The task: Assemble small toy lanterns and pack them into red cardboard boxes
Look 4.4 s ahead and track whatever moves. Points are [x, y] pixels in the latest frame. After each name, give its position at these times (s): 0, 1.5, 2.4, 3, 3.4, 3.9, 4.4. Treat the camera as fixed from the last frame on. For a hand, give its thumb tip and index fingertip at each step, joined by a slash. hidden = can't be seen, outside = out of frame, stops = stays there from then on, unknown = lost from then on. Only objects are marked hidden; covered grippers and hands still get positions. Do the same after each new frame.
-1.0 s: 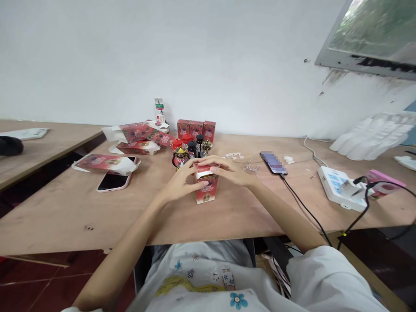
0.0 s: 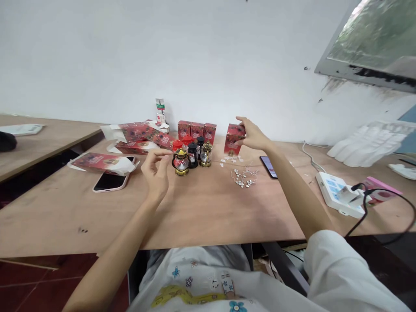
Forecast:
closed red cardboard box: [234, 140] [220, 141] stops
gold toy lantern: [205, 156] [193, 172] [212, 172] stops
silver button battery: hidden hidden hidden [227, 165] [222, 166] [215, 173] [214, 175]
left hand: [167, 156]/[171, 156] [207, 182]/[200, 162] [216, 177]/[210, 167] [212, 178]/[210, 168] [210, 178]/[208, 169] [213, 179]/[210, 167] [213, 178]/[211, 163]
right hand: [234, 145]/[234, 120] [208, 170]/[206, 170] [238, 174]/[236, 176] [226, 162]/[226, 166] [222, 165]/[224, 168] [217, 174]/[217, 172] [217, 177]/[211, 175]

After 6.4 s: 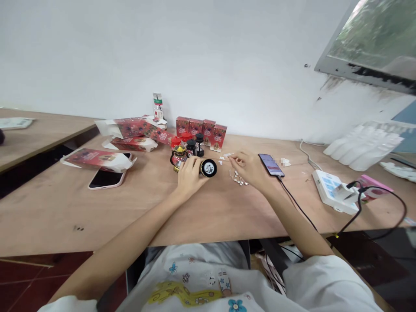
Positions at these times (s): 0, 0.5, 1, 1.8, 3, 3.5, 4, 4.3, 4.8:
silver button battery: hidden hidden [226, 161] [212, 172] hidden hidden hidden hidden hidden
right hand: [230, 161]/[226, 163] [237, 175]/[236, 179] [228, 164]/[225, 166] [207, 172]/[215, 168] [224, 156]/[224, 158] [213, 159]/[211, 162] [211, 166]/[207, 165] [216, 169]/[207, 171] [217, 166]/[216, 167]

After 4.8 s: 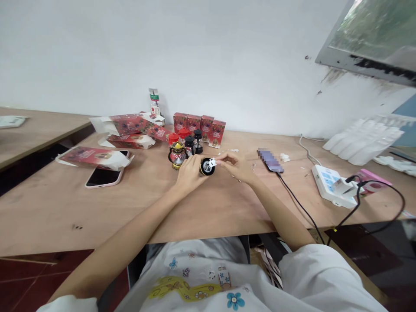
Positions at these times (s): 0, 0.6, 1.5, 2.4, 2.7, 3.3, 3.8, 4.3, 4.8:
small white battery cover: [212, 163] [211, 163] [208, 166] [208, 167] [206, 162] [203, 160] [204, 161] stops
right hand: [216, 163]/[215, 163] [214, 159]/[214, 164] [209, 163]/[212, 169] [213, 160]/[215, 156] [234, 154]/[231, 154] [224, 155]/[219, 155] [225, 154]/[222, 155] [218, 172]/[206, 171] [218, 170]/[206, 169]

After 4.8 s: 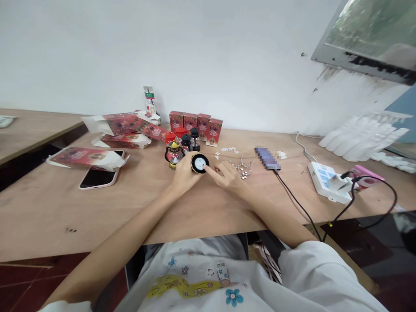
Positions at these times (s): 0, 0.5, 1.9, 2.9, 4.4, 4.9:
gold toy lantern: [199, 164] [198, 165] [191, 190] [203, 167] [200, 164] [197, 165]
left hand: [204, 167]/[201, 157] [207, 170]/[203, 160] [204, 189]/[208, 187] [208, 168]/[205, 160] [204, 165]/[202, 156] [206, 163]/[196, 153]
right hand: [215, 169]/[203, 167] [212, 169]/[201, 164] [209, 187]/[203, 177] [211, 168]/[209, 167] [223, 161]/[220, 148] [233, 176]/[228, 175]

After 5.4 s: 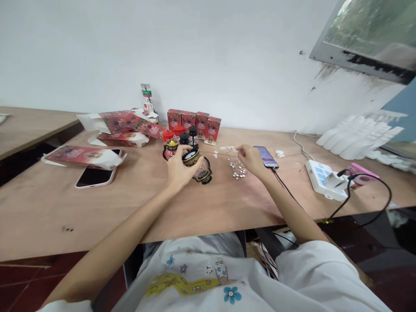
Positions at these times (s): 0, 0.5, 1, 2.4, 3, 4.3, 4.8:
gold toy lantern: [198, 166] [196, 177] [193, 171] [185, 162] [193, 170] stops
thin wire lantern handle: [233, 153] [211, 166] [214, 169] hidden [214, 169] stops
left hand: [201, 158]/[193, 150] [193, 161]/[191, 164] [184, 160]/[184, 162] [170, 153]/[171, 156] [179, 160]/[180, 164] [185, 161]/[189, 165] [183, 159]/[186, 163]
right hand: [240, 154]/[236, 152] [216, 171]/[215, 167] [211, 175]/[215, 168] [214, 198]/[203, 173] [208, 182]/[212, 161] stops

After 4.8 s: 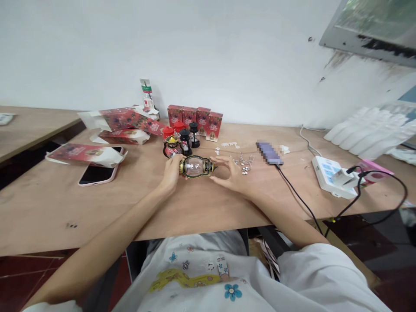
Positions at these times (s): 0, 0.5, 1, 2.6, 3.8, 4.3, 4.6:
gold toy lantern: [196, 166] [207, 161] [214, 162] [216, 154] hidden hidden hidden
red folding box with white flaps: [86, 154] [86, 154] [86, 154] [182, 184] [203, 160] [207, 159] [205, 164]
thin wire lantern handle: [218, 166] [224, 153] hidden hidden hidden hidden hidden
left hand: [183, 156]/[187, 160] [204, 170]/[198, 162] [210, 176]/[206, 166] unknown
right hand: [210, 178]/[214, 158] [225, 161]/[218, 147] [213, 177]/[205, 170] [201, 222]/[203, 175] [219, 161]/[214, 153] [225, 153]/[217, 142] [225, 153]/[221, 147]

